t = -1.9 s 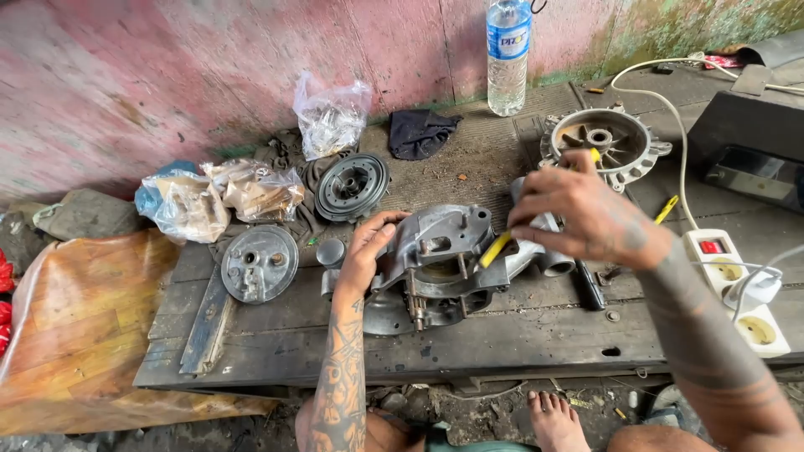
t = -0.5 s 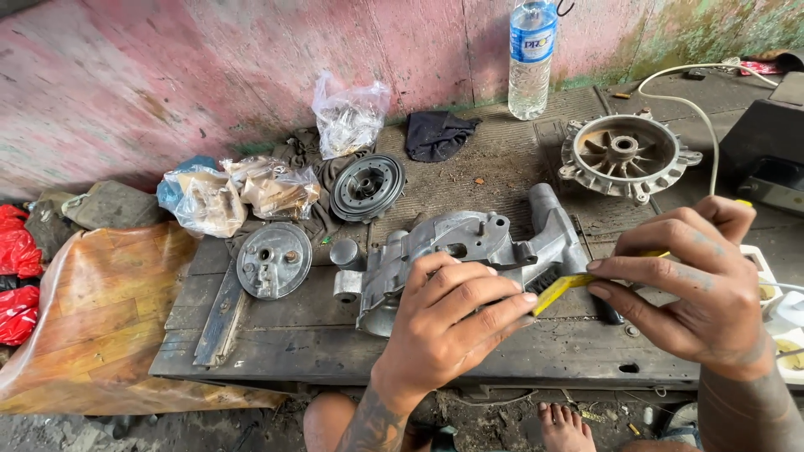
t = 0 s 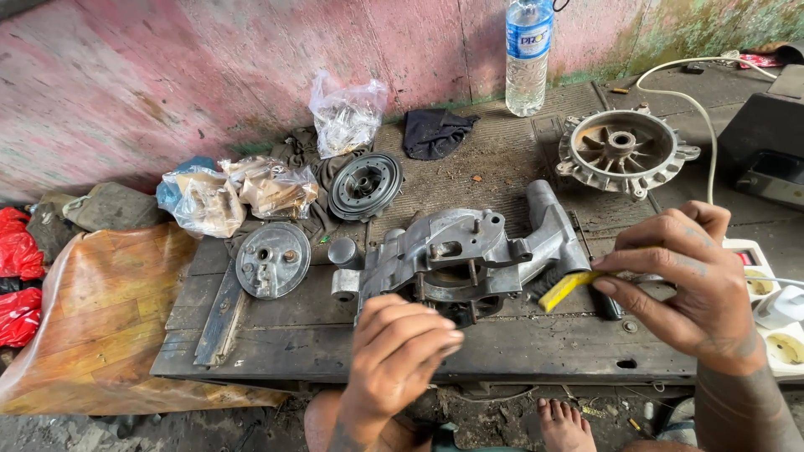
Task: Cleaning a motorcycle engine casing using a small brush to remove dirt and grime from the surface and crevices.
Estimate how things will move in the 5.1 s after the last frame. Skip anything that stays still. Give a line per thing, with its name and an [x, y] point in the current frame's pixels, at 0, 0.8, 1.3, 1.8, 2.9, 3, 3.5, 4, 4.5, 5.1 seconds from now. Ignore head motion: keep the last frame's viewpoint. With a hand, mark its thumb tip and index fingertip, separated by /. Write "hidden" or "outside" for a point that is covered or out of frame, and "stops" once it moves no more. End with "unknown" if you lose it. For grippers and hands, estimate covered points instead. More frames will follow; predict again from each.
small yellow-handled brush: [622, 261] [592, 299] [605, 298] [607, 230] [493, 186] [496, 172] [486, 186] [527, 165] [530, 190] [537, 186]
left hand: [461, 340]/[457, 336] [502, 358]/[500, 342] [464, 336]/[465, 326] [329, 318]/[322, 310] [328, 319]/[331, 321] [328, 319]/[330, 320] [324, 322]/[326, 322] stops
right hand: [596, 292]/[598, 271] [559, 323]/[561, 311] [572, 317]/[579, 306] [583, 240]/[584, 222] [465, 212]/[473, 203] [459, 197]/[476, 189] [474, 214]/[480, 206] [501, 191]/[513, 185] [503, 212]/[502, 201] [512, 206]/[510, 199]

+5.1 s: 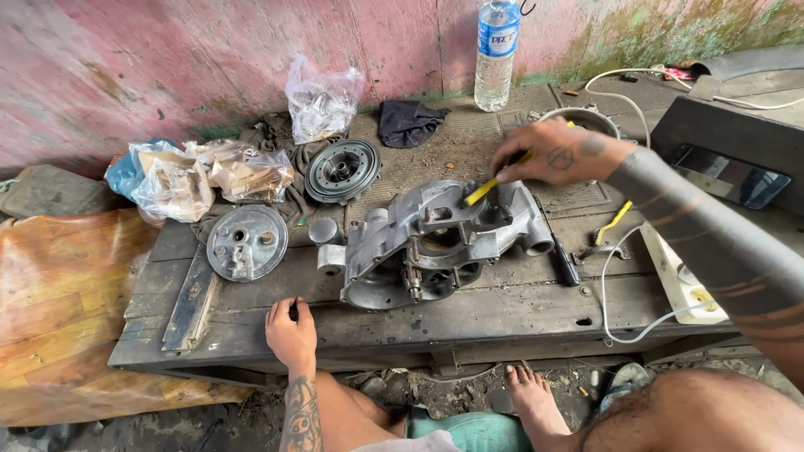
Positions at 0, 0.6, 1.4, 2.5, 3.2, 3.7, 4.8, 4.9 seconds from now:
small yellow-handled brush: [518, 161] [518, 165] [500, 176] [513, 165] [484, 155] [463, 147] [416, 192] [416, 187]
right hand: [495, 178]/[493, 173] [501, 178]/[492, 172] [480, 193]/[476, 187] [477, 182]/[491, 185] [465, 169]/[459, 166] [440, 163]/[436, 161] [389, 222]/[400, 214] [387, 212]/[399, 202]

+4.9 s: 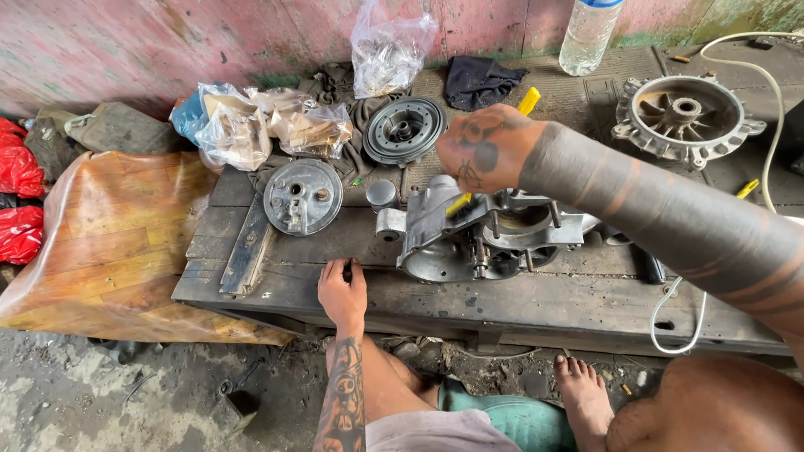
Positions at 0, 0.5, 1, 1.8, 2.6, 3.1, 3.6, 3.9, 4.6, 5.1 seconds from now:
small yellow-handled brush: [491, 153] [493, 159] [492, 161] [491, 164] [489, 161] [465, 178] [492, 159] [495, 171] [495, 166] [451, 195]
right hand: [455, 178]/[470, 168] [459, 193]/[466, 182] [455, 194]/[465, 184] [458, 194]/[467, 184] [450, 187]/[467, 176] [429, 203]/[448, 187] [459, 185]/[467, 171] [461, 201]/[471, 195] [457, 194]/[471, 184] [438, 166]/[440, 165]

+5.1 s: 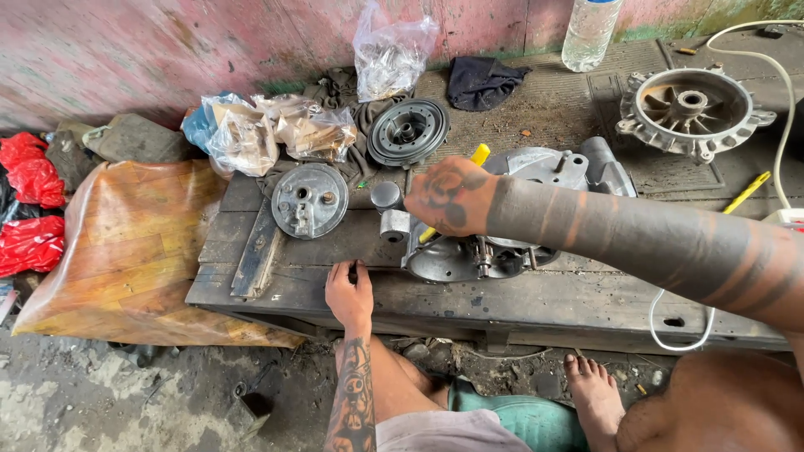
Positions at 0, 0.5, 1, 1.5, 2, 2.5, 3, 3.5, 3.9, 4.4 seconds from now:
small yellow-handled brush: [452, 196] [447, 201] [462, 185] [453, 194] [422, 209] [403, 225] [409, 224] [413, 221] [413, 220] [412, 208]
right hand: [439, 167]/[441, 166] [420, 231]/[424, 207] [425, 210]/[441, 193] [421, 220]/[431, 208] [400, 218]/[398, 216] [378, 231]/[376, 233] [386, 222]/[393, 225] [391, 231]/[402, 225] [391, 236]/[403, 232] [391, 195]/[390, 193]

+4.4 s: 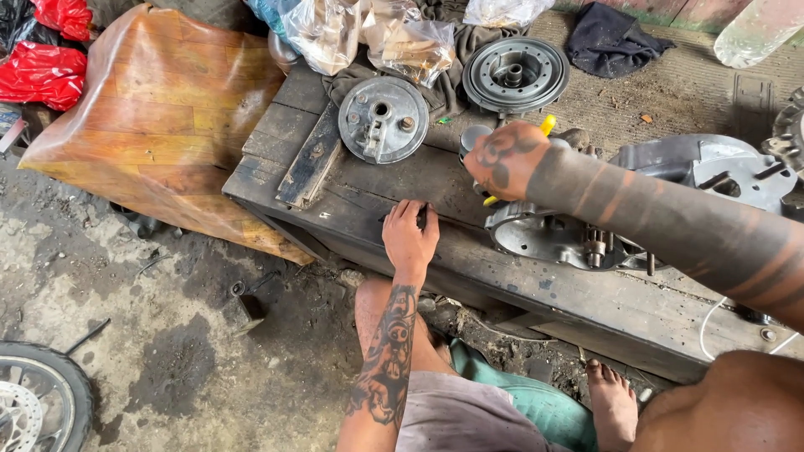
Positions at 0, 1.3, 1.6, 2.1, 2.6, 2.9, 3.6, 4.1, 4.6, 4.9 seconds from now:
small yellow-handled brush: [519, 162] [597, 159] [592, 164] [662, 142] [677, 160] [690, 144] [786, 166] outside outside outside
left hand: [430, 207]/[428, 210] [423, 204]/[423, 206] [423, 203]/[424, 206] [424, 204]/[423, 205] [423, 203]/[424, 205] [420, 202]/[422, 206] [425, 204]/[422, 203] [423, 203]/[421, 203] [418, 196]/[414, 196] [419, 197]/[415, 197]
right hand: [501, 139]/[499, 137] [548, 172]/[562, 165] [545, 176]/[555, 175] [608, 144]/[623, 147] [616, 166]/[630, 169] [635, 155]/[651, 157] [723, 186]/[701, 171] outside/[799, 153] outside/[794, 143] outside

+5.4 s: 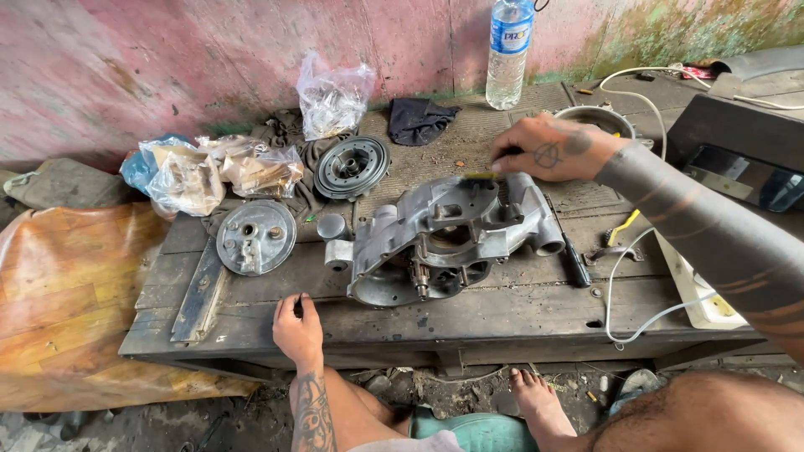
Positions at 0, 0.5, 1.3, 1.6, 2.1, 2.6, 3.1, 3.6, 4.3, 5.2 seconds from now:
small yellow-handled brush: [528, 153] [510, 149] [486, 149] [500, 132] [488, 147] [550, 192] [574, 237] [545, 251] [542, 262] [524, 287]
left hand: [301, 299]/[305, 301] [302, 299]/[305, 302] [301, 299]/[305, 302] [301, 301]/[305, 303] [302, 303]/[299, 303] [301, 301]/[299, 305] [303, 304]/[301, 307] [293, 307]/[292, 310] [289, 300]/[287, 305] [292, 309]/[291, 310]
right hand: [493, 167]/[500, 173] [480, 164]/[486, 169] [459, 183]/[464, 180] [468, 172]/[473, 169] [474, 180]/[472, 175] [529, 187]/[524, 184] [547, 246]/[542, 234] [530, 256]/[526, 246] [524, 261]/[525, 253] [516, 271]/[520, 265]

